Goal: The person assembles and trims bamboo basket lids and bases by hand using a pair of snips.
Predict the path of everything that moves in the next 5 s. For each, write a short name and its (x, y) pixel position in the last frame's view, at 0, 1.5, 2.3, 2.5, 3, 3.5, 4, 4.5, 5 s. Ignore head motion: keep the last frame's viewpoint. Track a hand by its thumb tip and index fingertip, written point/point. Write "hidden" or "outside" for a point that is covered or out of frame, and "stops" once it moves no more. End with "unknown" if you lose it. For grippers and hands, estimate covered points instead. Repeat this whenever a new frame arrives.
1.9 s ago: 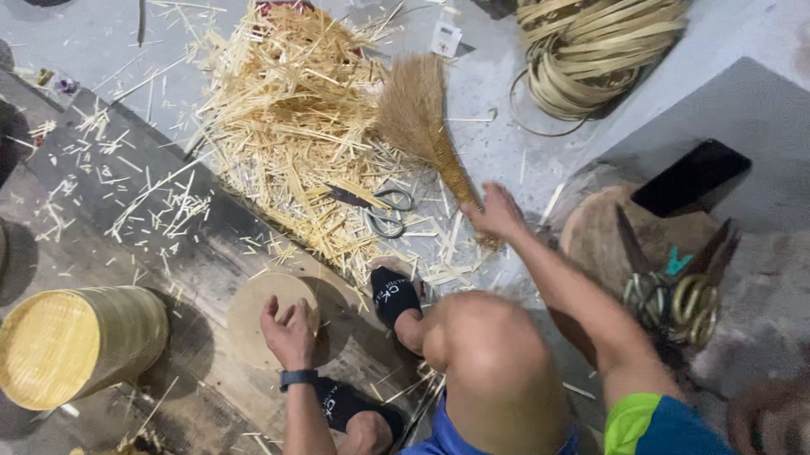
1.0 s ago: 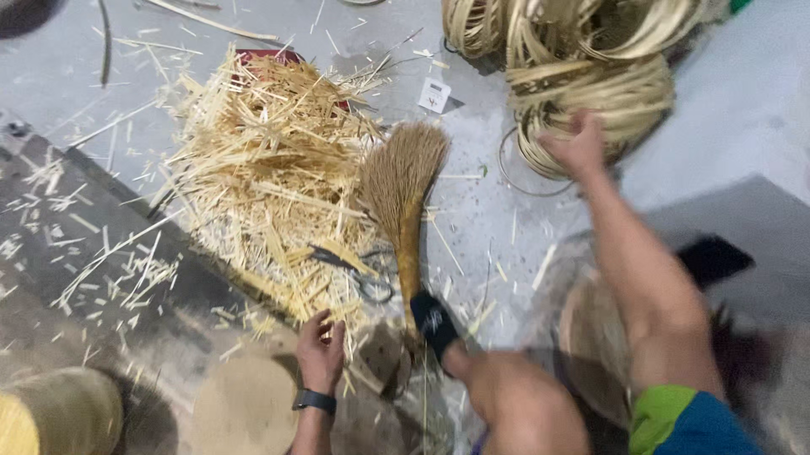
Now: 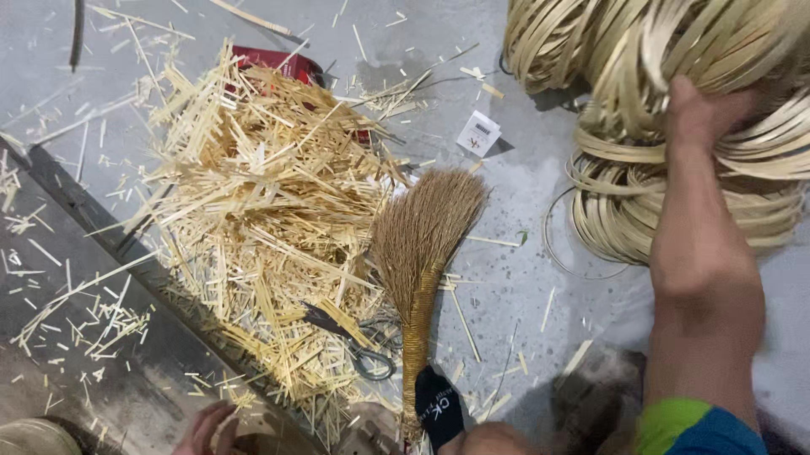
bundle of bamboo hoops: (671, 101) (584, 167) (642, 210) (651, 223) (639, 241) (461, 352) stops
single bamboo hoop: hidden hidden hidden hidden hidden (552, 229) (522, 233) outside outside
left hand: (234, 414)/(227, 401) (530, 317)/(478, 284) (460, 311)/(456, 313) (495, 318)/(512, 298) (505, 362)/(505, 324) outside outside outside outside
right hand: (678, 82)/(748, 74) (518, 347)/(538, 296) (636, 355)/(674, 326) (626, 386)/(645, 365) (605, 384)/(609, 371) (568, 306)/(578, 302) (524, 260)/(530, 260) outside outside

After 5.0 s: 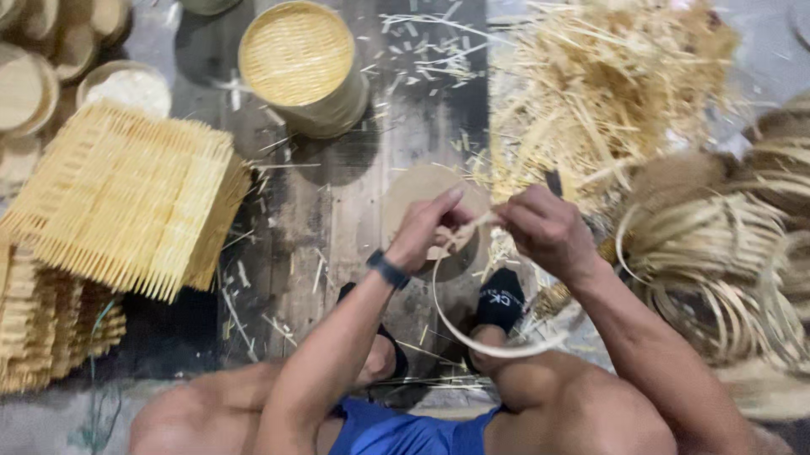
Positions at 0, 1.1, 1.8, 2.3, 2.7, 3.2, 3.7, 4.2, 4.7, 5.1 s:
single bamboo hoop: (506, 281) hidden (550, 202) (541, 190) (599, 137) (445, 166) (455, 208) (457, 225) (441, 217) (440, 223)
woven bamboo mat: (120, 196) (89, 155) (450, 215) (443, 211) stops
left hand: (458, 191)/(474, 214) (182, 170)/(155, 130) (400, 215)/(383, 205) (393, 215)/(386, 210) (397, 182)/(366, 164) (399, 202)/(428, 199) (379, 193)/(392, 209) (392, 192)/(392, 212) (390, 222)/(382, 216) (389, 233)/(383, 224)

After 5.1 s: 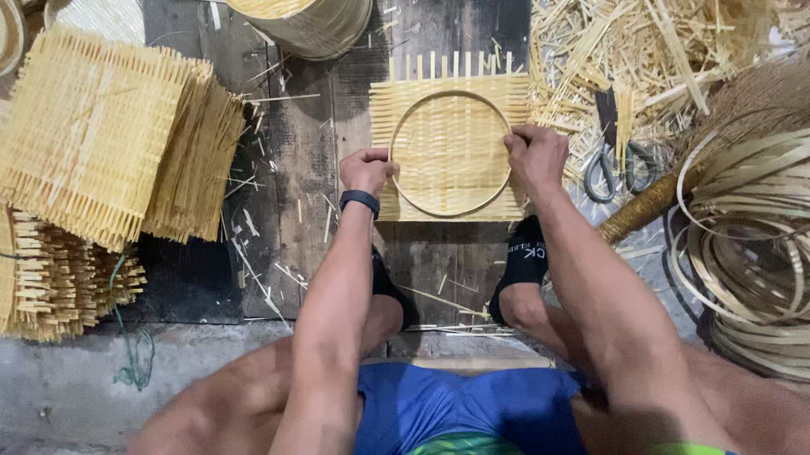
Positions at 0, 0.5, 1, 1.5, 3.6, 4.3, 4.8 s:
metal snips: (613, 144) (613, 144) (613, 144) (613, 144) hidden (632, 149) (632, 146)
single bamboo hoop: (451, 153) (454, 154) (452, 158) (470, 131) hidden (484, 173) (497, 144)
woven bamboo mat: (449, 147) (449, 147) (449, 147) (468, 124) hidden (485, 168) (499, 141)
round wooden press with handle: hidden hidden hidden hidden hidden (487, 170) (502, 141)
left hand: (395, 166)/(388, 155) (399, 161)/(390, 153) (399, 162)/(393, 157) (457, 81)/(459, 81) (459, 232)/(458, 227) (502, 186)/(480, 133) (506, 156)/(512, 116)
right hand: (509, 136)/(512, 129) (510, 142)/(517, 135) (506, 140)/(511, 137) (424, 196)/(425, 153) (434, 198)/(448, 189) (602, 208)/(634, 184) (616, 202)/(641, 179)

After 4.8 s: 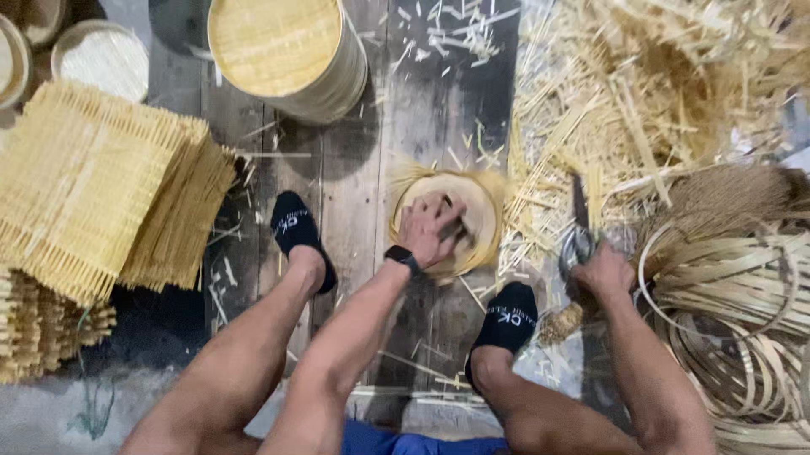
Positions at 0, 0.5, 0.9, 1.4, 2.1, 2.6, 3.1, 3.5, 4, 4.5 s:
metal snips: (582, 230) (572, 253) (530, 226) (535, 214) (544, 209) (533, 199) (537, 202) (529, 207) stops
single bamboo hoop: (447, 222) (450, 223) (455, 223) (460, 219) (470, 217) (469, 217) (462, 218) (469, 223) (458, 222) (463, 218)
woven bamboo mat: (447, 221) (450, 223) (455, 222) (462, 219) (472, 216) (471, 217) (463, 217) (470, 222) (460, 221) (465, 217)
round wooden press with handle: (447, 224) (452, 226) (457, 225) (462, 222) (469, 219) (468, 219) (461, 219) (468, 224) (458, 223) (463, 219)
left hand: (456, 234)/(461, 198) (470, 246)/(442, 191) (475, 248)/(450, 188) (461, 252)/(473, 188) (469, 252)/(480, 191) (454, 258)/(492, 204) (487, 243)/(474, 188) (484, 262)/(491, 213) (469, 256)/(484, 238) (490, 240)/(463, 197)
right hand: (578, 272)/(604, 252) (555, 272)/(580, 275) (537, 247)/(559, 245) (539, 232)/(562, 224) (552, 224)/(570, 224) (543, 218)/(562, 210) (545, 222)/(576, 214) (543, 223)/(564, 222) (544, 225)/(568, 220) (536, 222)/(562, 210)

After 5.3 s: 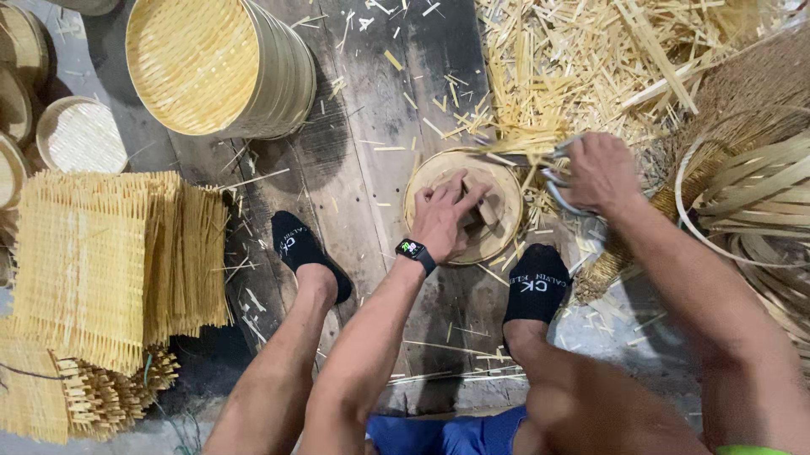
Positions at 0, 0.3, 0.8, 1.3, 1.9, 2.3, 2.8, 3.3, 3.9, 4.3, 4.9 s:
metal snips: (544, 161) (538, 166) (578, 169) (680, 78) (580, 128) (578, 139) stops
single bamboo hoop: (463, 206) (458, 210) (458, 210) (472, 203) (470, 209) (477, 215) (465, 212) (465, 211) (449, 200) (461, 209) (414, 199)
woven bamboo mat: (463, 206) (458, 210) (458, 210) (472, 203) (470, 209) (477, 215) (465, 212) (465, 211) (449, 200) (461, 209) (414, 199)
round wooden press with handle: (463, 207) (458, 210) (458, 213) (465, 213) (462, 212) (473, 219) (469, 215) (470, 210) (457, 195) (486, 204) (560, 208)
pile of bamboo offcuts: (605, 57) (605, 57) (606, 63) outside outside stops
left hand: (460, 240)/(486, 183) (445, 240)/(486, 198) (444, 238)/(490, 211) (465, 240)/(497, 210) (439, 165)/(430, 150) (471, 162)/(461, 158) (404, 188)/(403, 196) (421, 219)/(420, 216) (435, 240)/(441, 233) (441, 219)/(440, 194) (453, 192)/(436, 168)
right hand: (553, 175)/(581, 163) (552, 184)/(586, 171) (574, 193)/(597, 195) (665, 86)/(717, 88) (570, 163)/(583, 151) (514, 197)/(520, 193) (520, 216)/(520, 214) (530, 215)/(528, 217) (511, 217)/(514, 219) (497, 212)/(491, 197) (604, 211)/(575, 183)

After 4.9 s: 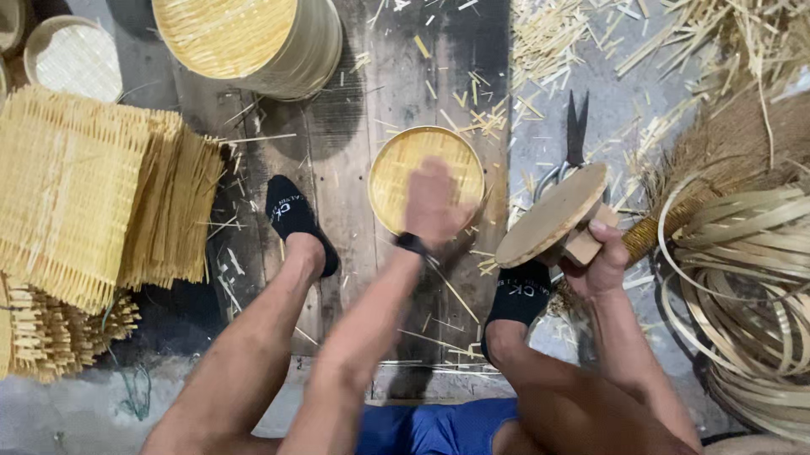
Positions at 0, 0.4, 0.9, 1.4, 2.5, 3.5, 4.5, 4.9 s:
single bamboo hoop: (427, 183) (408, 109) outside (186, 7) (191, 15) outside hidden hidden
woven bamboo mat: (427, 183) (408, 109) outside (186, 7) (191, 15) outside hidden hidden
round wooden press with handle: (556, 217) (521, 226) (506, 232) (483, 215) hidden hidden hidden hidden
woven bamboo mat: (70, 196) (70, 196) (70, 196) (70, 196) (393, 189) (447, 187) (442, 173) (441, 167)
tall stack of round bamboo lids: (247, 33) (247, 33) (247, 33) (247, 33) (247, 33) outside (271, 21) (271, 21)
left hand: (454, 189)/(441, 164) (399, 177)/(411, 161) (250, 81)/(258, 58) (252, 84)/(256, 57) (380, 257)/(378, 232) (324, 58)/(274, 72) (389, 185)/(383, 179) (367, 161)/(345, 151)
right hand: (596, 225)/(571, 197) (552, 247)/(535, 212) (535, 247)/(520, 219) (513, 225)/(498, 193) (543, 187)/(510, 184) (495, 199)/(496, 187) (494, 181)/(501, 171) (508, 156)/(536, 133)

